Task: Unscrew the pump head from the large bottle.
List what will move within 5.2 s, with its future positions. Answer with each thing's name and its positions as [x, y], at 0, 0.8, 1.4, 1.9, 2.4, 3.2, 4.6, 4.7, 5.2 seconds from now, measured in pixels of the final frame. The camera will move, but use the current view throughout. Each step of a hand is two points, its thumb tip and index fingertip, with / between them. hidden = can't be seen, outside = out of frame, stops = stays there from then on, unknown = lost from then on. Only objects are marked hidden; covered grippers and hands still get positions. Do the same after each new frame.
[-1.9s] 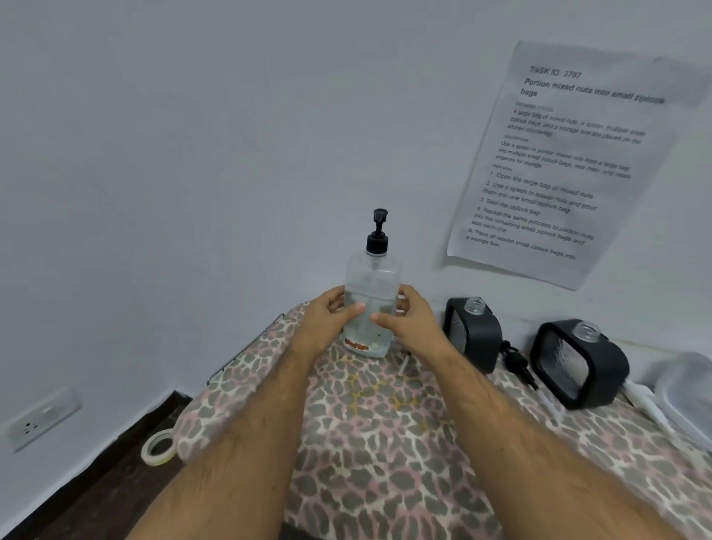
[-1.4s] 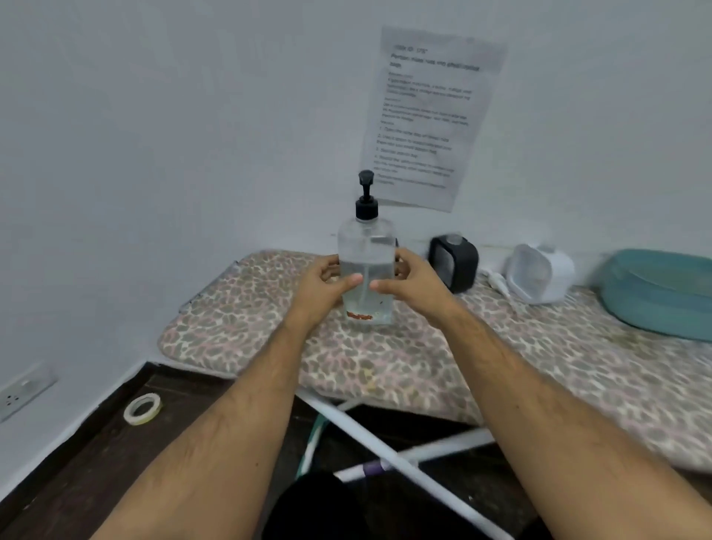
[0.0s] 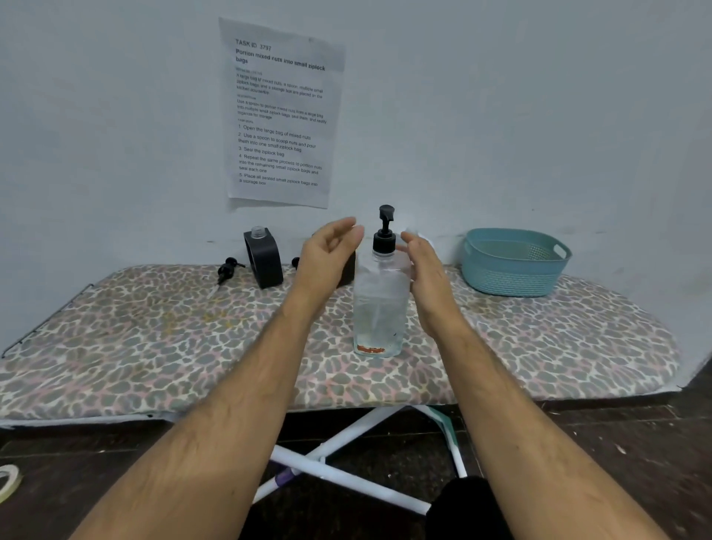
black pump head with long tube: [385, 235] [387, 235] [389, 235] [388, 232] [387, 234] [387, 236] [381, 224] [382, 221] [384, 196]
left hand: [361, 231]/[355, 224] [390, 246]/[394, 230] [395, 230]/[375, 205] [396, 247]/[371, 198] [404, 245]/[369, 201] [383, 244]/[367, 204] [396, 237]/[391, 220] [396, 234]/[391, 217] [399, 210]/[390, 188]
right hand: [409, 237]/[394, 232] [401, 257]/[390, 243] [404, 260]/[392, 245] [406, 259]/[394, 245] [408, 260]/[394, 245] [405, 260]/[392, 246] [399, 260]/[393, 245] stops

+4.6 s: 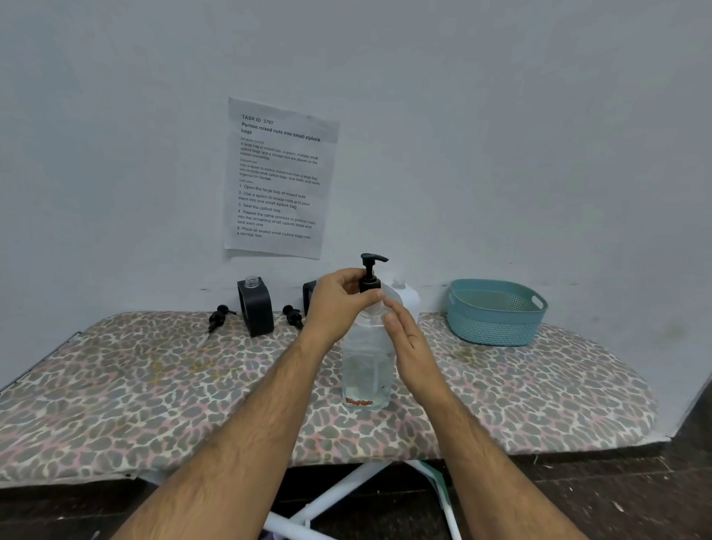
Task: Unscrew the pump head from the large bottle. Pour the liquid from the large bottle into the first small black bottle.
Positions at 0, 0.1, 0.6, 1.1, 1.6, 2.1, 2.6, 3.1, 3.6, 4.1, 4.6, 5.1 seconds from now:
black pump head with long tube: [369, 279] [370, 277] [371, 256] [369, 220] [353, 196] [333, 179] [323, 169] [328, 175] [289, 174] [175, 231] [151, 291] [111, 340]
left hand: [383, 292]/[379, 276] [383, 290]/[378, 273] [385, 269]/[377, 249] [385, 231]/[374, 209] [368, 208]/[355, 186] [349, 185]/[336, 161] [342, 175]/[325, 154] [345, 183]/[330, 160] [307, 181]/[289, 160] [191, 233]/[181, 228] [164, 283]/[160, 288] [125, 335]/[113, 350]
right hand: [386, 313]/[380, 298] [384, 314]/[383, 298] [382, 312]/[385, 298] [377, 313]/[379, 301] [379, 312]/[380, 300] [380, 311]/[381, 298] [379, 311]/[379, 299] [379, 312]/[378, 300] [384, 312]/[383, 300] [357, 316]/[394, 293] [339, 329]/[384, 298] [201, 357]/[203, 342]

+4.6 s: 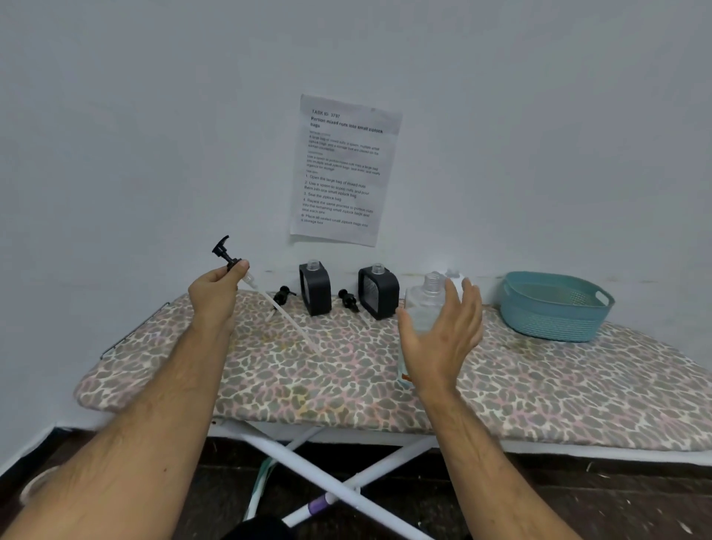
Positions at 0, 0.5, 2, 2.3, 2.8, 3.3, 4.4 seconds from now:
black pump head with long tube: [236, 266] [202, 307] [210, 338] stops
small black square bottle: [315, 288] [315, 288] [316, 282] [317, 283] [322, 313] [341, 348] [345, 349]
left hand: [248, 260]/[243, 264] [213, 304]/[204, 316] [307, 257]/[302, 263] [305, 261]/[308, 266] [311, 294]/[305, 287] [336, 350]/[320, 323] [342, 355]/[320, 329]
right hand: [401, 308]/[446, 281] [277, 325]/[277, 313] [302, 293]/[332, 272] [309, 292]/[325, 277] [330, 320]/[335, 295] [360, 350]/[359, 313] [391, 349]/[455, 312]

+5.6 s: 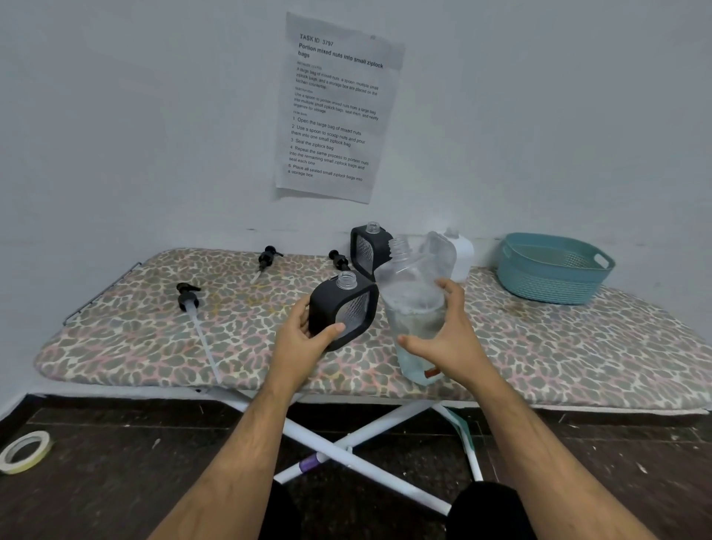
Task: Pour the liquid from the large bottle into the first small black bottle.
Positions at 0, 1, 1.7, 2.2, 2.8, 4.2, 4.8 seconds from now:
large clear plastic bottle: [416, 312] [409, 329] [414, 323] [417, 319] stops
right hand: [401, 338]/[435, 280] [404, 349]/[401, 271] [406, 336]/[399, 262] [409, 332]/[395, 257] stops

